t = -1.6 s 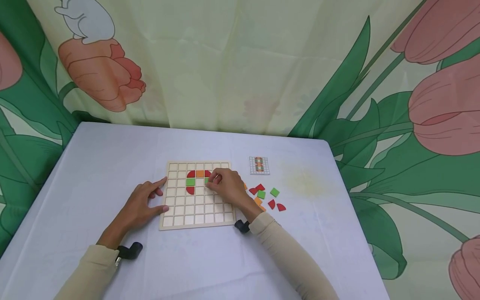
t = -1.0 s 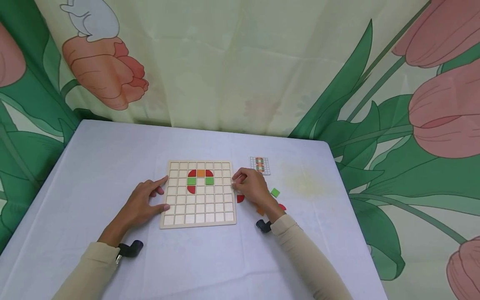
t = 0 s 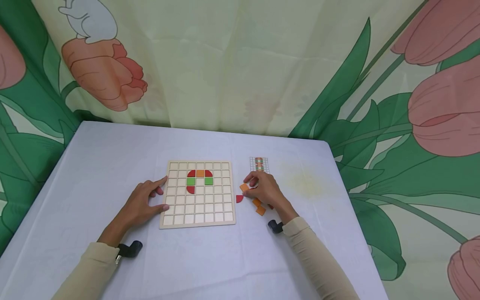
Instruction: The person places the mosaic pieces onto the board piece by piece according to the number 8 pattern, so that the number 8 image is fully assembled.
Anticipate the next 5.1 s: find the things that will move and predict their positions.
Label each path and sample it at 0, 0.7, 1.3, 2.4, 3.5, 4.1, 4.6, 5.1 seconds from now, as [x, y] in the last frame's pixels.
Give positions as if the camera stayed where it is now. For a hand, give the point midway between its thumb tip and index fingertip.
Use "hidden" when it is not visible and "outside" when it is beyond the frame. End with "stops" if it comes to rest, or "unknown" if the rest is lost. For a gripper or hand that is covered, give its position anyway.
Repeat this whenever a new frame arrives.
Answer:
orange square tile: [245, 187] [241, 187] [226, 183] [208, 188] [201, 190] stops
right hand: [247, 189] [245, 189] [231, 186] [211, 190] [205, 192] [203, 190] [222, 184] [241, 188]

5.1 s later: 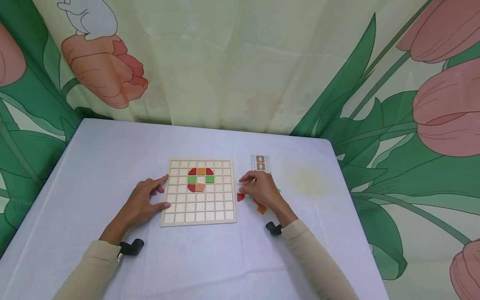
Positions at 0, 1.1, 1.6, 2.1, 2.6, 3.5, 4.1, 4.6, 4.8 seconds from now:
red quarter-circle tile: [240, 197] [238, 191] [233, 185] [215, 188] [209, 188] hidden hidden hidden hidden
right hand: [242, 187] [244, 192] [235, 185] [217, 187] [211, 186] [201, 189] [200, 188] [201, 189] [205, 188]

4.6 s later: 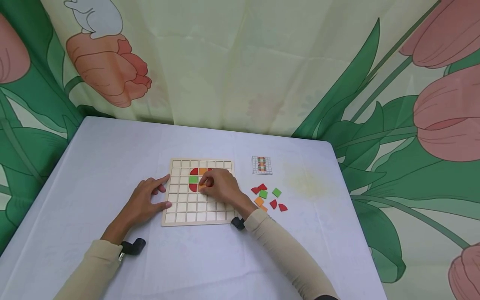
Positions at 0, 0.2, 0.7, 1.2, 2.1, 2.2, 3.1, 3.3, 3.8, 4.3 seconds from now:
red quarter-circle tile: [262, 187] [262, 187] hidden hidden [262, 187] [262, 187] [258, 183] [255, 180] [235, 188] [209, 193]
right hand: [202, 189] [206, 188] [232, 183] [256, 186] [264, 187] [264, 187] [258, 185] [255, 183] [237, 185] [211, 191]

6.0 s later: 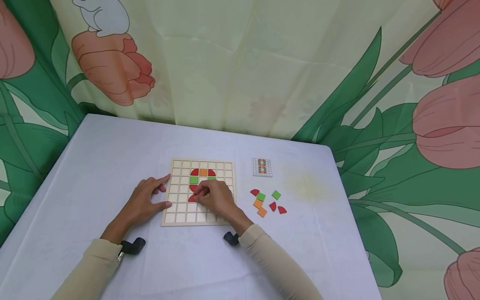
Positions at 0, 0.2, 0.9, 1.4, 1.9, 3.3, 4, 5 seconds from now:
orange square tile: [258, 203] [258, 203] hidden hidden [258, 203] [219, 204] [203, 202] [202, 198]
right hand: [196, 197] [198, 197] [227, 192] [248, 192] [258, 202] [219, 207] [203, 205] [202, 201]

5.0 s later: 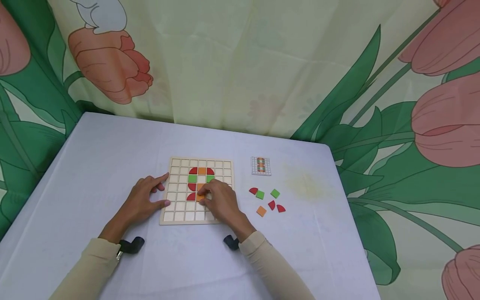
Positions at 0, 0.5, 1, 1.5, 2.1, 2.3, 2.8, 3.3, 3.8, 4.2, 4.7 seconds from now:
red quarter-circle tile: [253, 191] [253, 191] [253, 191] [253, 191] [254, 191] [253, 191] [251, 190] [236, 187] [222, 187] [212, 194] [210, 197]
right hand: [201, 200] [202, 199] [215, 195] [241, 190] [255, 192] [256, 192] [252, 192] [240, 189] [225, 187] [214, 196] [212, 199]

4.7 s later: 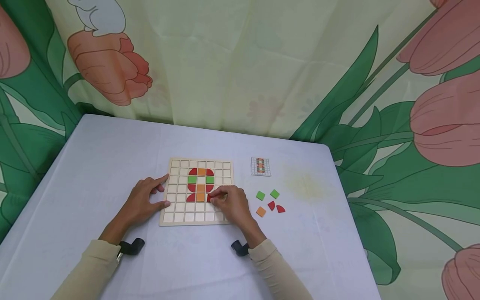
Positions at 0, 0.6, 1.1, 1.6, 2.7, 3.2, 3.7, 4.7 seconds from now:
green square tile: [260, 196] [260, 196] [260, 196] [260, 196] [259, 195] [226, 196] [200, 203] [192, 207]
right hand: [211, 200] [210, 197] [211, 198] [226, 193] [259, 197] [226, 198] [200, 206] [191, 212]

